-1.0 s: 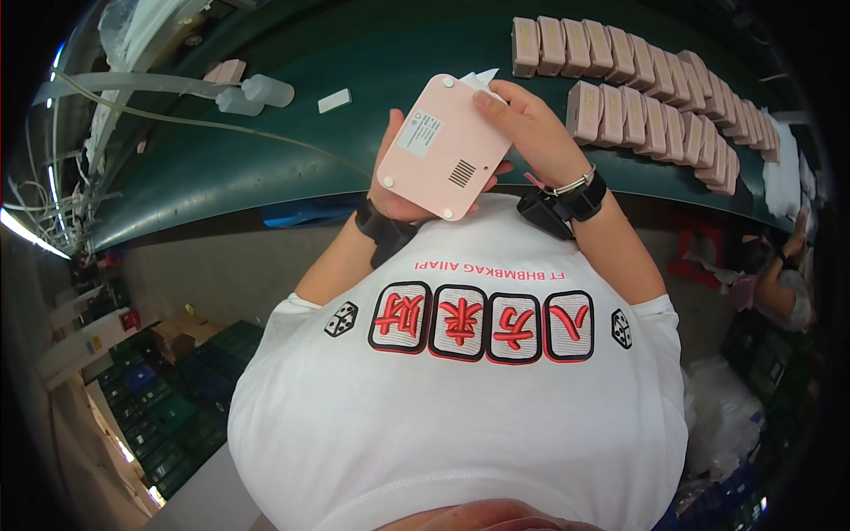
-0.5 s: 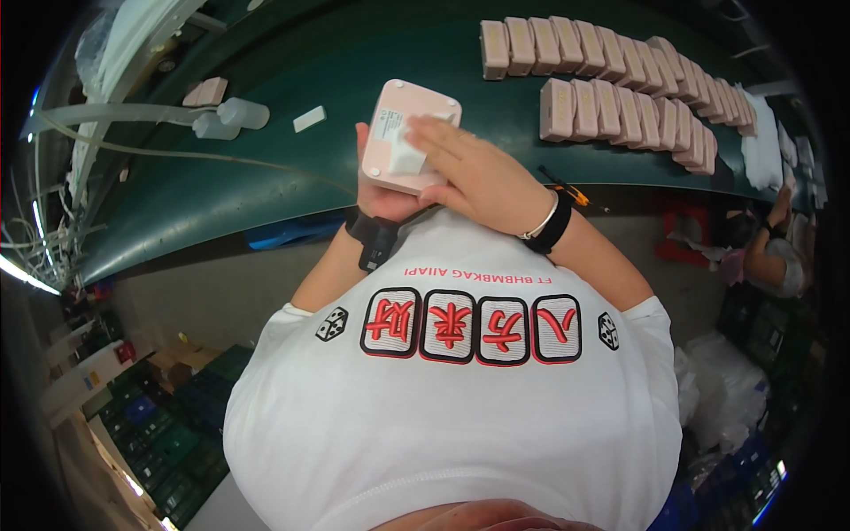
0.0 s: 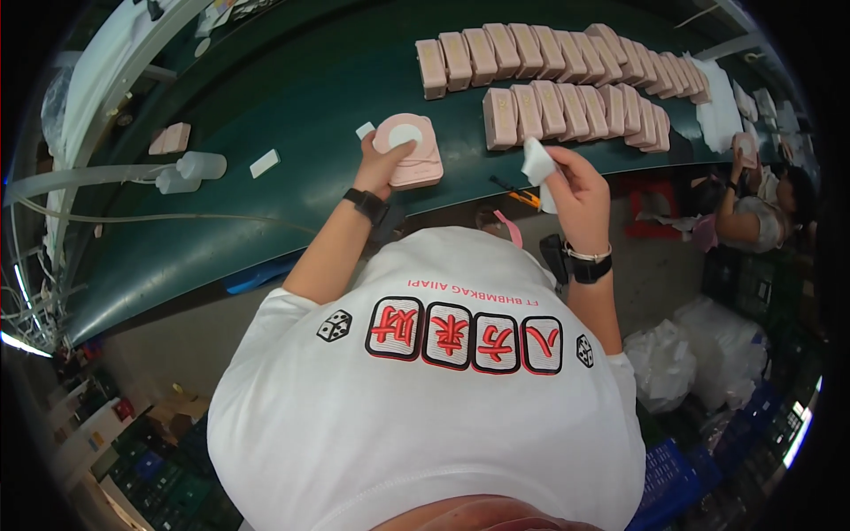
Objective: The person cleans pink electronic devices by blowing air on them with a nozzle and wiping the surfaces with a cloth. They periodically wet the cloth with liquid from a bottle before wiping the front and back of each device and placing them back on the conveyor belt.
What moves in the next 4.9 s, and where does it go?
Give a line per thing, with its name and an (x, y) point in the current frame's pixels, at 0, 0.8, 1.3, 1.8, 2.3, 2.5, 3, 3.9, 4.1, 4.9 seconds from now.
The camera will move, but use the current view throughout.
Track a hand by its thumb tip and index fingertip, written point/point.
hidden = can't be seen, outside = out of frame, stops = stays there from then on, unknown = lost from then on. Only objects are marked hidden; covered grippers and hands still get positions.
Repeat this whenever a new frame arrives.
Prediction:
pink electronic device: (408, 150) (472, 121) stops
pink electronic device: (174, 138) (174, 138) (174, 138) (174, 138) (174, 138) (171, 88) (167, 73) (301, 225) (299, 252) (291, 305)
white wiping cloth: (538, 166) (571, 191) (478, 187) (417, 185) (454, 202) (476, 228) (431, 165) stops
orange air blow gun: (522, 196) (522, 196) (522, 196) (522, 196) (522, 196) (522, 196) (522, 196) (580, 172) (516, 161) (396, 254)
small white rectangular piece: (365, 130) (365, 130) (309, 150) (239, 173) (246, 182) stops
small white rectangular piece: (264, 163) (264, 163) (264, 163) (224, 169) hidden hidden hidden (232, 173) stops
left hand: (402, 132)/(390, 127) (436, 137)/(421, 113) (324, 156)/(321, 143) (259, 175)/(247, 168) (243, 101)/(247, 103) (223, 105)/(231, 104) (239, 102)/(253, 105) (287, 221)/(301, 203) (281, 246)/(291, 231) (288, 293)/(280, 289)
right hand: (543, 175)/(540, 156) (576, 190)/(573, 173) (493, 184)/(487, 168) (436, 180)/(432, 166) (479, 206)/(478, 195) (494, 228)/(493, 218) (510, 221)/(517, 215) (569, 171)/(567, 168) (500, 173)/(500, 173) (398, 275)/(414, 252)

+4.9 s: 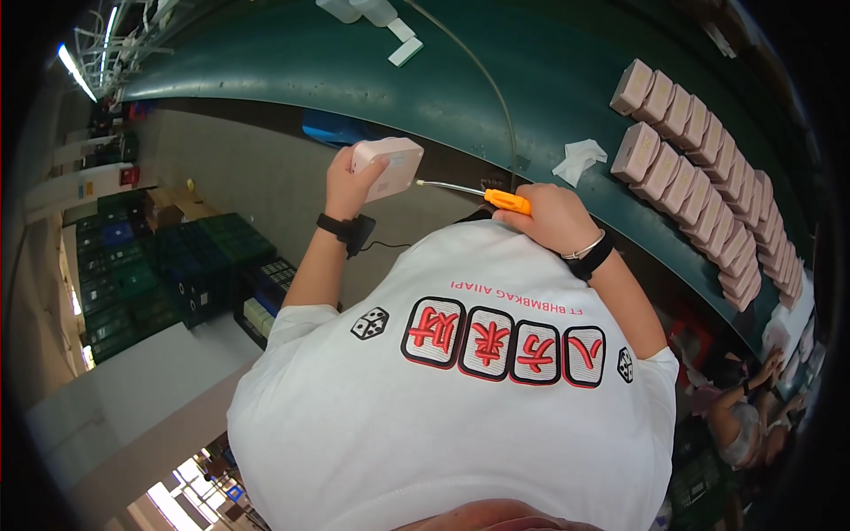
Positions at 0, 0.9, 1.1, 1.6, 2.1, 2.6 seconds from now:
pink electronic device: (388, 167) (383, 184) (362, 159) (383, 145) (422, 107) (470, 61)
orange air blow gun: (506, 200) (526, 176) (518, 173) (515, 187) (599, 225) (635, 259)
left hand: (382, 159)/(375, 151) (361, 169)/(380, 157) (349, 161)/(374, 154) (356, 154)/(359, 146) (399, 129)/(398, 112) (450, 113)/(439, 82)
right hand: (500, 218)/(525, 210) (518, 193)/(543, 191) (511, 190)/(535, 187) (511, 198)/(534, 190) (584, 224)/(592, 218) (621, 244)/(631, 241)

